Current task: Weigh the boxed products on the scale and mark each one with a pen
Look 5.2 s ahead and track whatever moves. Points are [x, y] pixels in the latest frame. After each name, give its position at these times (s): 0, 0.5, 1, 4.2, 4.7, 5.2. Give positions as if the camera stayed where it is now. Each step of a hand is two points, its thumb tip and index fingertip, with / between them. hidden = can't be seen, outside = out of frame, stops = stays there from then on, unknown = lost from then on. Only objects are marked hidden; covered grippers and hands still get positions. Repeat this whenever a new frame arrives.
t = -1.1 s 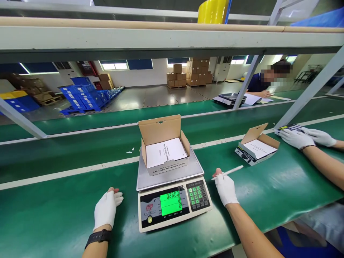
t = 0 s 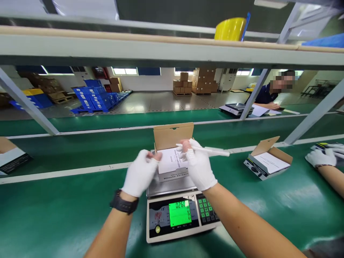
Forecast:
white pen: [204, 150] [171, 153] [171, 153] hidden hidden hidden
open product box with white manual: [11, 157] [11, 157] [11, 157] [11, 157] [88, 144] [136, 136]
left hand: [156, 154]/[151, 159] [150, 160]/[155, 164] [150, 160]/[156, 163] unknown
right hand: [187, 144]/[181, 147] [159, 162]/[164, 172] [160, 163]/[163, 172] [211, 171]/[208, 170] stops

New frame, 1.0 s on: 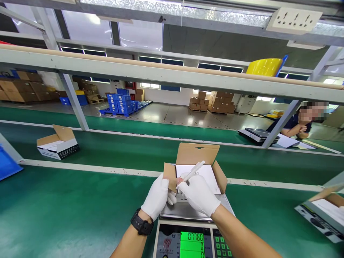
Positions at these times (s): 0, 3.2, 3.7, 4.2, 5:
open product box with white manual: [58, 145] [58, 145] [115, 146] [156, 146] [198, 181]
right hand: [180, 180]/[181, 191] [229, 203]/[225, 200] [227, 202]/[222, 201] [227, 204]/[223, 202] [238, 216]/[234, 210]

